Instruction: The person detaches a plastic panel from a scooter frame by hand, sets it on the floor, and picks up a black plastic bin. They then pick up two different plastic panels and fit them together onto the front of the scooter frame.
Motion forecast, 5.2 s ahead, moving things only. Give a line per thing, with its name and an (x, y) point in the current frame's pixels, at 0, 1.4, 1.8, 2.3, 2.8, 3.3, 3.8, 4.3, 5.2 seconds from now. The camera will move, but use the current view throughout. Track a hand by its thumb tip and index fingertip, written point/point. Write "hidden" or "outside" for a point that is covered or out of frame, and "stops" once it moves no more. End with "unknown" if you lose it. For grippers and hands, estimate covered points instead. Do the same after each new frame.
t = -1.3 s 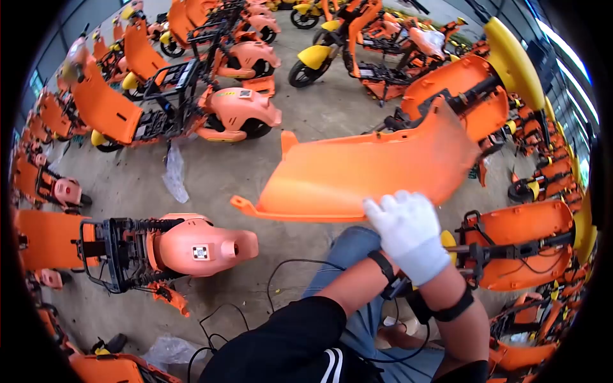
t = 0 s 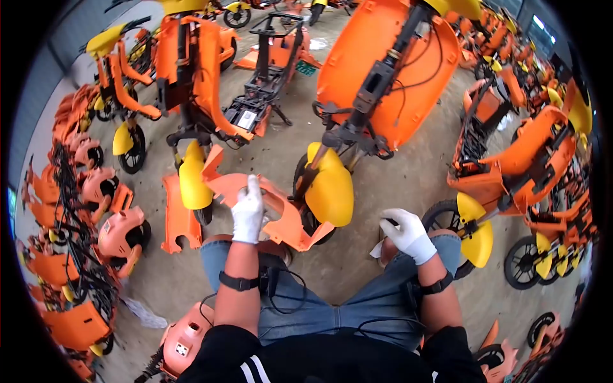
orange plastic scooter panel: (268, 206) (448, 258) (422, 201) (400, 192) (398, 169) (407, 168) (391, 168) (382, 169) (371, 159)
left hand: (259, 201)/(250, 173) (433, 255)/(427, 240) (345, 235)/(343, 228) (328, 208)/(326, 202) (351, 202)/(352, 197) (356, 171)/(345, 150) (356, 167)/(346, 153) (359, 165)/(348, 156) (352, 172)/(352, 158)
right hand: (384, 222)/(383, 214) (509, 262)/(546, 220) (468, 195)/(489, 170) (420, 178)/(434, 152) (428, 162)/(429, 144) (423, 166)/(427, 157) (395, 172)/(405, 161) (388, 176)/(402, 164) (372, 167)/(392, 162)

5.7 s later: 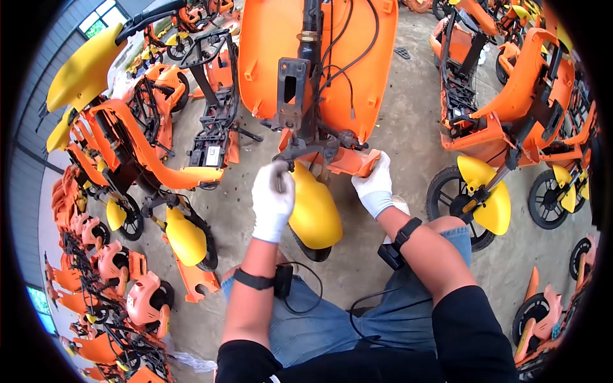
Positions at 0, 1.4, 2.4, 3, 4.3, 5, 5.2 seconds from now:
orange plastic scooter panel: (345, 161) (330, 151) (311, 149) (311, 147) (321, 148) (326, 153) (326, 153)
left hand: (287, 172)/(285, 163) (272, 145)/(273, 138) (249, 140)/(244, 134) (250, 137)/(245, 130) (251, 137)/(248, 130) (271, 134)/(272, 128) (267, 132)/(266, 125)
right hand: (358, 172)/(376, 153) (339, 164)/(366, 133) (339, 160)/(366, 128) (337, 170)/(360, 137) (343, 149)/(359, 144) (336, 160)/(357, 144) (336, 160)/(357, 144)

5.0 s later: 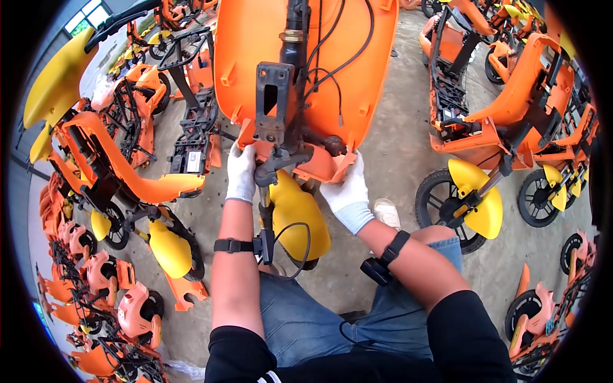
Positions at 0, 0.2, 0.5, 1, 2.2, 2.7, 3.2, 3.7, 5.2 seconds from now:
orange plastic scooter panel: (311, 163) (311, 164) (310, 163) (306, 163) (303, 159) (307, 159) (307, 156) (306, 159) (308, 148)
left hand: (252, 143)/(253, 136) (247, 141)/(246, 132) (248, 142)/(245, 134) (245, 145)/(242, 137) (243, 147)/(235, 136) (239, 148)/(230, 138) (235, 143)/(226, 133) (230, 134)/(218, 123) (101, 260)/(100, 242)
right hand: (323, 172)/(345, 153) (323, 171)/(345, 152) (325, 172)/(347, 153) (324, 174)/(356, 142) (326, 165)/(360, 135) (342, 139)/(340, 130) (361, 128)/(332, 126) (358, 127)/(331, 127) (391, 243)/(395, 219)

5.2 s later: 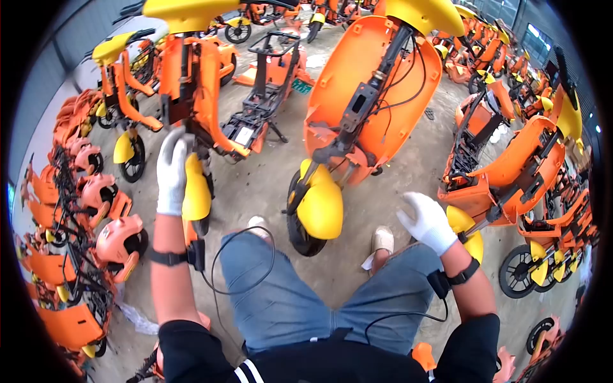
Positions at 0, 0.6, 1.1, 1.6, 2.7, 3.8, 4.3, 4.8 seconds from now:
left hand: (181, 141)/(185, 130) (208, 285)/(208, 281) (127, 339)/(122, 334) outside outside outside outside outside
right hand: (402, 210)/(407, 194) (403, 263)/(401, 254) (371, 266)/(368, 255) (263, 261)/(259, 252) (268, 318)/(269, 316) (240, 307)/(244, 307) (237, 303)/(242, 303) (217, 275)/(223, 274)

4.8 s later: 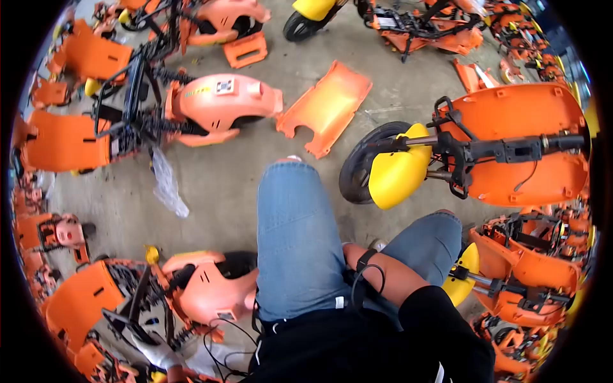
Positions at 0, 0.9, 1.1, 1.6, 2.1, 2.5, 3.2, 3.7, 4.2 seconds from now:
orange plastic scooter panel: (326, 108) (326, 108) (326, 105) (325, 101) (331, 89) (346, 80) (335, 154) (434, 226) (452, 232)
left hand: (147, 331)/(131, 329) (333, 69)/(326, 71) (337, 145)/(326, 141) (335, 136)/(329, 137) (317, 86)/(318, 85) (339, 79)/(337, 78) (479, 316)/(487, 308) unknown
right hand: (343, 270)/(345, 270) (413, 207)/(414, 202) (426, 204)/(426, 195) (428, 191)/(423, 181) (425, 195)/(424, 184) (421, 201)/(420, 189) (411, 252)/(436, 225) (495, 346)/(514, 341) (484, 272)/(492, 262)

